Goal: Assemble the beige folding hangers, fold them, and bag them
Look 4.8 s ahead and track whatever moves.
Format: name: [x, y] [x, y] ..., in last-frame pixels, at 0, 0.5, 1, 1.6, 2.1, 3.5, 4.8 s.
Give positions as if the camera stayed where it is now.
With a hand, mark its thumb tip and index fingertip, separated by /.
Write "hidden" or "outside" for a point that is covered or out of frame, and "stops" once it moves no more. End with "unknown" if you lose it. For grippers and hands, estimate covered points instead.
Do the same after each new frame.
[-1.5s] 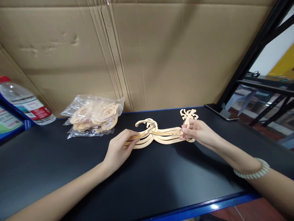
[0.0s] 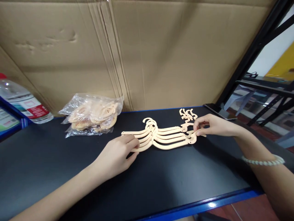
beige folding hanger: [153, 140] [155, 141] [156, 142] [159, 133] [159, 132] [155, 130] [155, 130]
beige folding hanger: [153, 137] [153, 137] [156, 137] [159, 130] [159, 128] [154, 125] [154, 125]
beige folding hanger: [153, 134] [153, 134] [155, 134] [158, 127] [158, 125] [153, 122] [153, 122]
beige folding hanger: [152, 131] [152, 131] [154, 130] [157, 124] [157, 123] [153, 120] [153, 120]
beige folding hanger: [151, 128] [151, 128] [151, 128] [156, 121] [155, 120] [152, 118] [152, 118]
beige hanger end piece: hidden hidden hidden hidden hidden [189, 113] [157, 136]
left hand: [135, 150]/[136, 151] [136, 152]/[137, 155] [149, 162]/[150, 141] [147, 152]/[149, 133] [146, 149]/[147, 131] [145, 154]/[151, 151] [148, 146]/[151, 134]
right hand: [195, 134]/[196, 134] [196, 134]/[198, 134] [175, 143]/[170, 126] [172, 139]/[170, 123] [171, 134]/[169, 119] [190, 114]/[190, 117] [166, 135]/[158, 133]

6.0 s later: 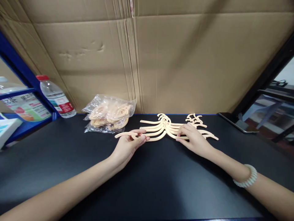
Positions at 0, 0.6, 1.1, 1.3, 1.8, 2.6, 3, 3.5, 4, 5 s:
beige folding hanger: [166, 132] [184, 126] [185, 127] [185, 128] [183, 135] [178, 121] [170, 143] [170, 145] [169, 140] [168, 139]
beige hanger end piece: [128, 134] [129, 127] [131, 127] [131, 128] [129, 129] [127, 134] [130, 151] [130, 152] [128, 147] [130, 147]
left hand: [147, 136]/[145, 133] [142, 130]/[139, 133] [144, 135]/[141, 136] [145, 136]/[141, 138] [145, 138]/[137, 138] [151, 142]/[151, 147] [162, 186]/[174, 181] [164, 186]/[172, 172] [163, 180]/[170, 167] [163, 183]/[172, 168]
right hand: [178, 137]/[180, 139] [187, 132]/[184, 132] [189, 131]/[186, 130] [189, 131]/[185, 131] [188, 136]/[182, 136] [188, 131]/[184, 130] [185, 149]/[183, 151] [187, 152]/[186, 154] [182, 146]/[184, 147] [178, 163]/[179, 166]

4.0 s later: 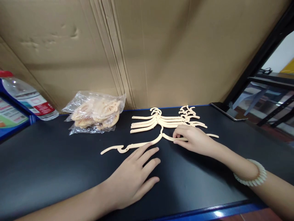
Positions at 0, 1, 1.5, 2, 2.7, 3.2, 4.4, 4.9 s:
beige folding hanger: [158, 123] [158, 123] [158, 123] [158, 123] [158, 123] [158, 123] [158, 118] [169, 109]
beige hanger end piece: hidden hidden hidden hidden [189, 110] [191, 104] [113, 123] [106, 125]
left hand: [156, 178]/[163, 164] [156, 180]/[165, 164] [156, 179]/[166, 163] [155, 178]/[165, 164] [153, 179]/[165, 166] [154, 176]/[164, 161] [129, 126]/[126, 131] [126, 126]/[124, 128]
right hand: [176, 140]/[177, 141] [171, 159]/[172, 161] [171, 161]/[170, 164] [173, 151]/[167, 154] [200, 115]/[190, 117] [198, 110]/[187, 104] [179, 124]/[181, 124] [185, 119]/[183, 117]

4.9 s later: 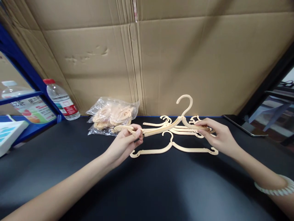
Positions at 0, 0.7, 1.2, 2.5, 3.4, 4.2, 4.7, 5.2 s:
beige folding hanger: [182, 118] [188, 125] [186, 130] [174, 138] [174, 146] stops
beige hanger end piece: [126, 128] [129, 128] [131, 129] [130, 160] [130, 155] [134, 151] stops
left hand: [142, 130]/[140, 132] [146, 136]/[141, 137] [147, 138]/[141, 139] [167, 192]/[176, 197] [166, 182]/[170, 176] [168, 188]/[174, 180] [167, 184]/[173, 177] [167, 183]/[172, 176]
right hand: [198, 129]/[196, 127] [201, 129]/[199, 128] [201, 131]/[197, 130] [198, 148]/[198, 149] [197, 155]/[194, 150] [194, 175]/[196, 173] stops

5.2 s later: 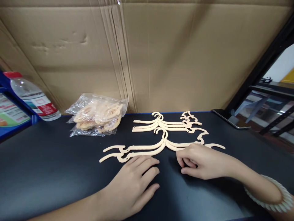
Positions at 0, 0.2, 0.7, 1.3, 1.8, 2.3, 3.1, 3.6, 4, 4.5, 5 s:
beige folding hanger: [159, 125] [159, 125] [159, 125] [159, 125] [159, 125] [159, 125] [159, 125] [159, 125] [158, 125] [160, 119] [174, 120]
beige hanger end piece: [114, 155] [114, 155] [110, 152] [113, 155] [110, 163] stops
beige hanger end piece: hidden hidden hidden hidden [191, 115] [192, 116] [202, 115] [156, 138] [130, 147] [112, 126] [112, 123]
left hand: [156, 184]/[161, 176] [155, 180]/[160, 173] [143, 157]/[151, 150] [148, 171]/[163, 168] [150, 179]/[164, 179] [151, 181]/[165, 181] [152, 181]/[165, 181] [162, 170]/[162, 157] [145, 148]/[144, 157] [132, 133]/[129, 133] [129, 130]/[125, 131]
right hand: [184, 172]/[186, 169] [184, 171]/[187, 170] [184, 149]/[182, 146] [183, 149]/[182, 146] [200, 117]/[196, 118] [197, 120]/[193, 122] [212, 119]/[207, 119] [172, 143]/[173, 140] [180, 132]/[177, 131] [181, 128]/[183, 130] [190, 124]/[188, 124]

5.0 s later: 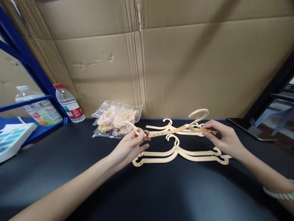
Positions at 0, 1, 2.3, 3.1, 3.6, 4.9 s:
beige folding hanger: [176, 147] [176, 147] [176, 147] [176, 147] [178, 143] [178, 141]
beige folding hanger: [177, 152] [177, 152] [177, 152] [177, 152] [179, 147] [180, 144]
beige folding hanger: [187, 126] [195, 136] [181, 123] [179, 153] [180, 150] [180, 147]
beige hanger end piece: [140, 155] [140, 155] [140, 155] [140, 155] [140, 145] [137, 144]
beige hanger end piece: [137, 163] [137, 163] [137, 163] [137, 163] [138, 149] [136, 147]
beige hanger end piece: [132, 126] [129, 130] [128, 140] [129, 162] [129, 156] [134, 152]
left hand: [146, 133]/[142, 134] [146, 141]/[140, 141] [173, 189]/[175, 194] [167, 180]/[176, 165] [159, 160]/[166, 154] [165, 171]/[174, 165]
right hand: [204, 131]/[202, 131] [205, 136]/[201, 136] [205, 142]/[204, 142] [212, 162]/[211, 162] [207, 155]/[203, 151] [205, 156]/[199, 154]

